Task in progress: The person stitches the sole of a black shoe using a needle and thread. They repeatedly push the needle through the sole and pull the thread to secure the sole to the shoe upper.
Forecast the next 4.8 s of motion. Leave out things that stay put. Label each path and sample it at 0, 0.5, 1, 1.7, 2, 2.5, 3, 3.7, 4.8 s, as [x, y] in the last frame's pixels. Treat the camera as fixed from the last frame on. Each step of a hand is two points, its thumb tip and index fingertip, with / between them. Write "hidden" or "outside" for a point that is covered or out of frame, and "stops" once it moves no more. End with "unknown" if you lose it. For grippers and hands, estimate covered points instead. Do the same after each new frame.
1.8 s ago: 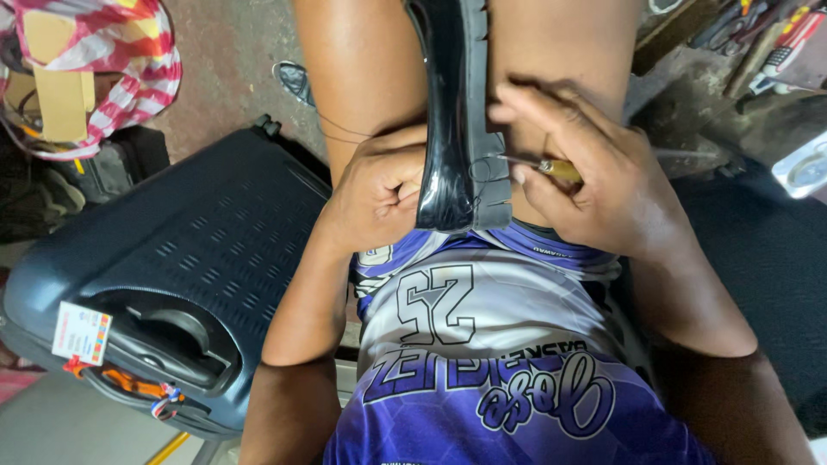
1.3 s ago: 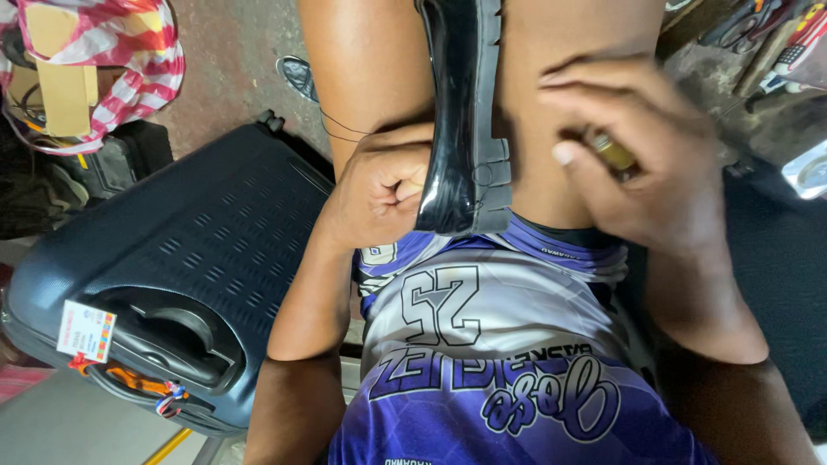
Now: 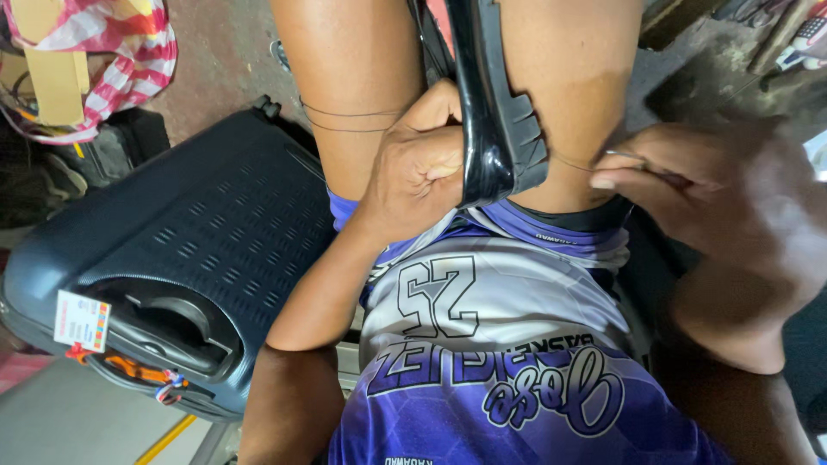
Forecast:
black glossy shoe: [486, 88] [480, 99] [476, 97] [481, 90] [479, 81] [466, 72] [464, 82] [445, 84] [456, 77]
stitching awl with wooden handle: [640, 164] [602, 167] [563, 170] [612, 149] [587, 136] [544, 113] [546, 111] [549, 109] [706, 105]
black thread: [351, 123] [350, 127] [345, 127] [346, 114] [347, 112] [344, 121] [331, 115] [317, 126] [329, 124]
left hand: [485, 166]/[484, 165] [473, 177]/[472, 145] [479, 173]/[473, 132] [482, 161]/[483, 107] [493, 159]/[508, 117] [498, 163]/[486, 146] [464, 166]/[448, 154] [455, 168]/[456, 138] [455, 165]/[478, 126]
right hand: [604, 186]/[619, 166] [620, 186]/[650, 117] [529, 178]/[546, 163] [552, 150]/[577, 150] [523, 123]/[532, 150] [486, 95]/[513, 124] [633, 93]/[602, 81] [515, 141]/[507, 103] [665, 90]/[658, 84]

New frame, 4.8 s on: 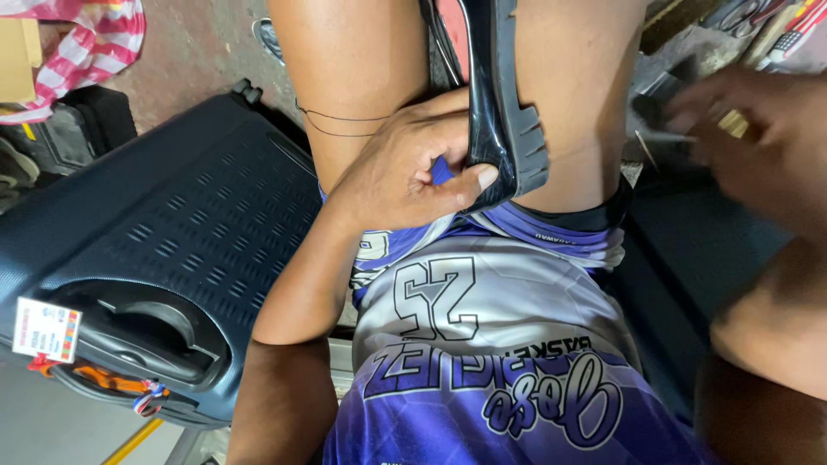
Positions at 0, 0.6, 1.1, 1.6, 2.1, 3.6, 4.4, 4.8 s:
black glossy shoe: [488, 88] [495, 89] [490, 87] [485, 86] [492, 82] [513, 93] [439, 98] [465, 98]
stitching awl with wooden handle: [724, 127] [535, 163] hidden hidden hidden [610, 141] [494, 163] [504, 161]
black thread: [341, 125] [343, 123] [342, 123] [338, 125] [345, 124] [324, 170] [308, 158] [334, 147]
left hand: [481, 179]/[507, 140] [495, 177]/[502, 121] [500, 174]/[498, 130] [499, 164]/[479, 141] [497, 173]/[477, 145] [337, 185]/[293, 135] [426, 153]/[439, 134] [458, 159]/[460, 149]
right hand: [684, 109]/[676, 102] [585, 179]/[555, 151] [591, 194]/[554, 139] [561, 172]/[576, 166] [582, 179]/[565, 148] [568, 153]/[584, 135] [506, 163]/[513, 158] [523, 156]/[526, 152]

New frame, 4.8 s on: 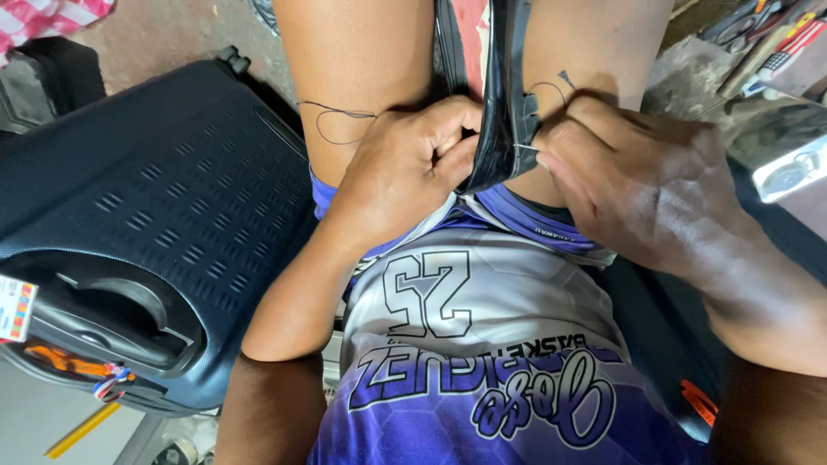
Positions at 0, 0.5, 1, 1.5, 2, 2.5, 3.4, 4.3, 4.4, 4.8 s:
black glossy shoe: [491, 78] [487, 81] [483, 84] [462, 83] stops
stitching awl with wooden handle: [530, 149] [519, 139] [569, 136] [592, 170] [538, 181] [592, 211] [550, 161] [551, 162] [559, 159] [456, 150]
black thread: [341, 123] [336, 116] [353, 127] [506, 150] [494, 194] [392, 157] [419, 150] [423, 148] [423, 147] [402, 144]
left hand: [475, 145]/[479, 134] [473, 144]/[477, 133] [473, 149]/[477, 138] [470, 177]/[463, 145] [450, 167]/[446, 154] [397, 153]/[407, 110] [395, 145]/[405, 120] [392, 142]/[397, 122] [391, 142]/[397, 119] [390, 140]/[397, 113]
right hand: [551, 144]/[556, 140] [543, 135]/[544, 133] [553, 162]/[638, 143] [540, 172]/[613, 166] [479, 233]/[502, 157] [550, 229]/[546, 223] [541, 186]/[523, 187] [528, 174]/[517, 119] [525, 160]/[517, 129] [468, 151]/[476, 141]

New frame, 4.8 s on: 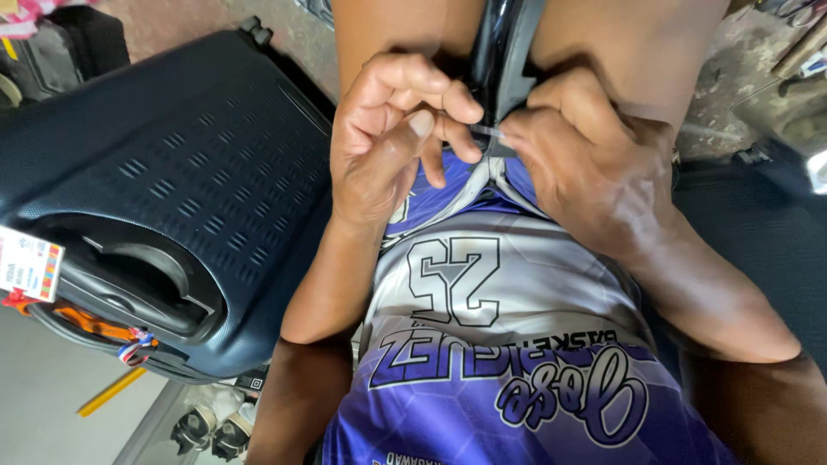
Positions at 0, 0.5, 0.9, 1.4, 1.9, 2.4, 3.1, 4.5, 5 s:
black glossy shoe: [504, 58] [504, 58] [504, 58] [504, 58] [504, 58] [557, 55] [536, 72] [566, 74] [557, 75]
stitching awl with wooden handle: [491, 132] [585, 177] [536, 154] [610, 129] [609, 151] [663, 159] [649, 154] [652, 172] [656, 153]
black thread: [433, 123] [407, 88] [402, 87] [532, 106] [560, 137] [656, 49] [549, 129] [449, 73] [436, 73]
left hand: [420, 118]/[430, 89] [500, 171]/[512, 120] [519, 186]/[512, 72] [523, 187]/[501, 63] [443, 114]/[450, 91] [587, 171]/[576, 117] [525, 140]/[514, 143] [554, 154]/[517, 151] [532, 137]/[483, 155]
right hand: [504, 133]/[514, 123] [549, 208]/[563, 206] [515, 141]/[531, 115] [601, 145]/[597, 112] [584, 169]/[601, 101] [561, 184]/[630, 98] [553, 192]/[619, 115] [577, 229]/[640, 85] [590, 199]/[635, 113]

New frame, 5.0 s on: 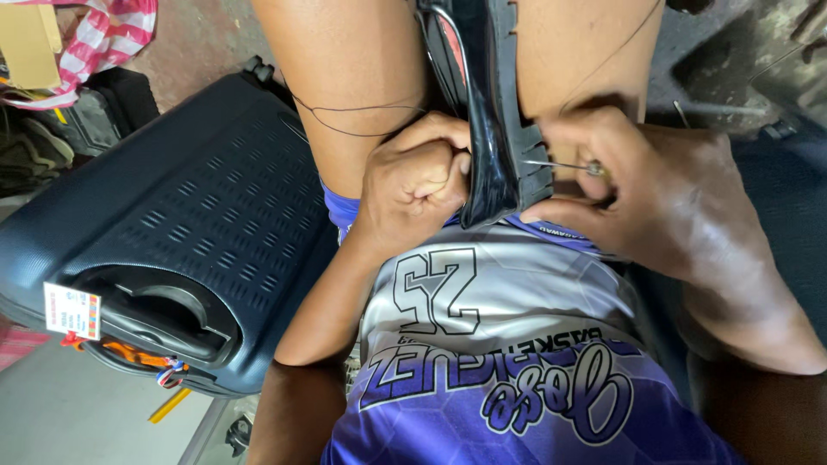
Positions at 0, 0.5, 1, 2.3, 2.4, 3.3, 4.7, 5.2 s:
black glossy shoe: [483, 101] [490, 106] [481, 108] [448, 101] [447, 103] [448, 104] [486, 108] [486, 112]
stitching awl with wooden handle: [584, 168] [620, 167] [655, 170] [592, 65] [579, 81] [500, 178] [531, 178] [531, 167]
black thread: [362, 119] [375, 109] [371, 110] [335, 122] [335, 118] [345, 120] [378, 117] [376, 118]
left hand: [468, 161]/[421, 185] [476, 193]/[481, 161] [485, 186]/[466, 173] [454, 184]/[442, 164] [449, 191]/[446, 155] [467, 187]/[462, 148] [488, 189]/[485, 148] [490, 181]/[491, 147]
right hand: [530, 217]/[557, 131] [543, 211]/[570, 133] [591, 194]/[603, 189] [533, 95]/[541, 103] [553, 110]/[558, 98] [557, 205]/[524, 170] [592, 188]/[554, 168] [581, 204]/[552, 164]

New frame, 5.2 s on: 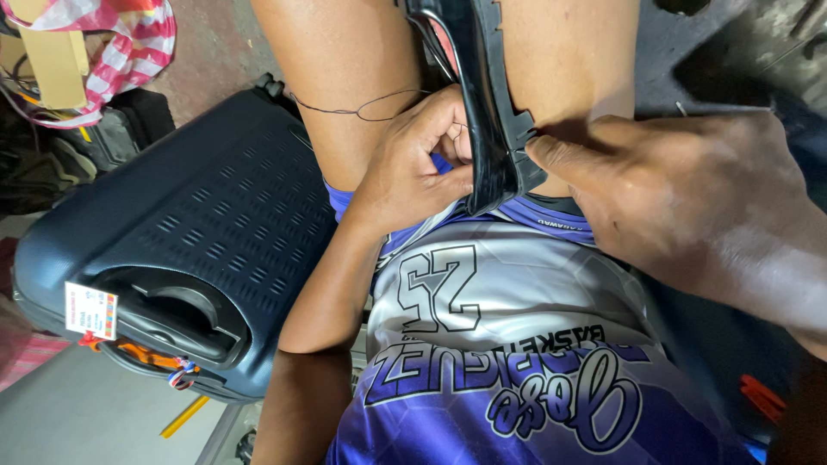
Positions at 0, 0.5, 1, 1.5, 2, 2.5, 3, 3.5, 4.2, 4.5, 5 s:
black glossy shoe: [481, 93] [472, 87] [462, 82] [460, 79] [462, 83] [469, 84] [486, 96] [497, 88] [426, 92] [430, 89] [436, 87]
stitching awl with wooden handle: [527, 146] hidden hidden hidden hidden hidden [607, 134] [582, 128] [484, 148] stops
black thread: [375, 106] [358, 105] [353, 102] [355, 101] [364, 104] [375, 101] [334, 134] [290, 154] [421, 134] [442, 149] [445, 154]
left hand: [490, 166]/[488, 130] [482, 164]/[466, 133] [480, 164]/[458, 133] [463, 163]/[450, 127] [461, 163]/[452, 126] [474, 161]/[459, 129] [376, 174]/[367, 176] [408, 196]/[348, 109] [403, 137]/[423, 142] [432, 142]/[438, 138] [435, 144]/[439, 138]
right hand: [579, 181]/[548, 142] [571, 189]/[531, 132] [541, 162]/[533, 130] [542, 161]/[537, 149] [553, 157]/[535, 142] [526, 148]/[526, 134] [561, 154]/[568, 145] [567, 138]/[568, 127] [493, 149]/[508, 139] [495, 148]/[507, 139] [497, 144]/[515, 141]

